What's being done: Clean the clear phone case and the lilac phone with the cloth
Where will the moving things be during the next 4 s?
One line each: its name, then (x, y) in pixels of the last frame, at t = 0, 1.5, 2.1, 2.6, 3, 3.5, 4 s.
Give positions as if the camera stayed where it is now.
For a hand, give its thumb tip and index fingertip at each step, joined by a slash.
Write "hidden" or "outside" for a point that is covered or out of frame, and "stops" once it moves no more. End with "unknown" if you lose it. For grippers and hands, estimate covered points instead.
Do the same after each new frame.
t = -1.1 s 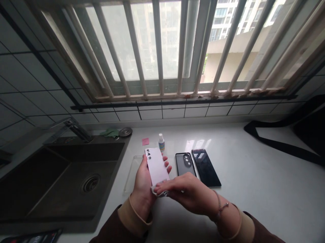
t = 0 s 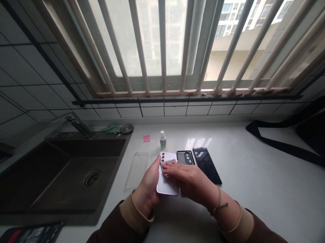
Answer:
lilac phone: (168, 178) (164, 169) (162, 164) (169, 169) (155, 160) (152, 159) (176, 192)
grey cleaning cloth: (168, 169) (169, 165) (189, 156) (182, 153) (169, 165) (181, 169) (184, 155)
left hand: (164, 155)/(179, 159) (157, 153)/(171, 153) (153, 149)/(168, 148) (161, 152)/(175, 155) (143, 151)/(157, 146) (141, 149)/(154, 143) (174, 162)/(198, 185)
right hand: (173, 176)/(161, 173) (177, 170)/(167, 164) (195, 147)/(188, 145) (185, 159)/(178, 151) (176, 173)/(166, 165) (188, 160)/(178, 156) (191, 153)/(183, 151)

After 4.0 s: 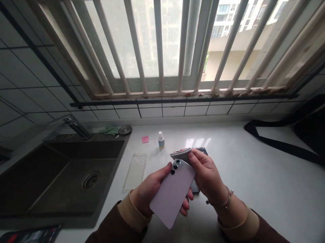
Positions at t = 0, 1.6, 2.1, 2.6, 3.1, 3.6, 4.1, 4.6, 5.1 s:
lilac phone: (173, 192) (163, 167) (171, 182) (170, 178) (161, 163) (151, 164) (144, 161) (160, 158) (151, 160)
grey cleaning cloth: (181, 155) hidden (177, 153) (172, 158) (159, 169) (155, 173) (161, 173) (176, 162) (176, 164)
left hand: (171, 162)/(195, 186) (154, 151)/(171, 152) (178, 164)/(180, 172) (169, 156)/(176, 156) (160, 151)/(164, 156) (146, 149)/(154, 158) (135, 148)/(144, 154) (146, 148)/(158, 144) (139, 149)/(148, 144)

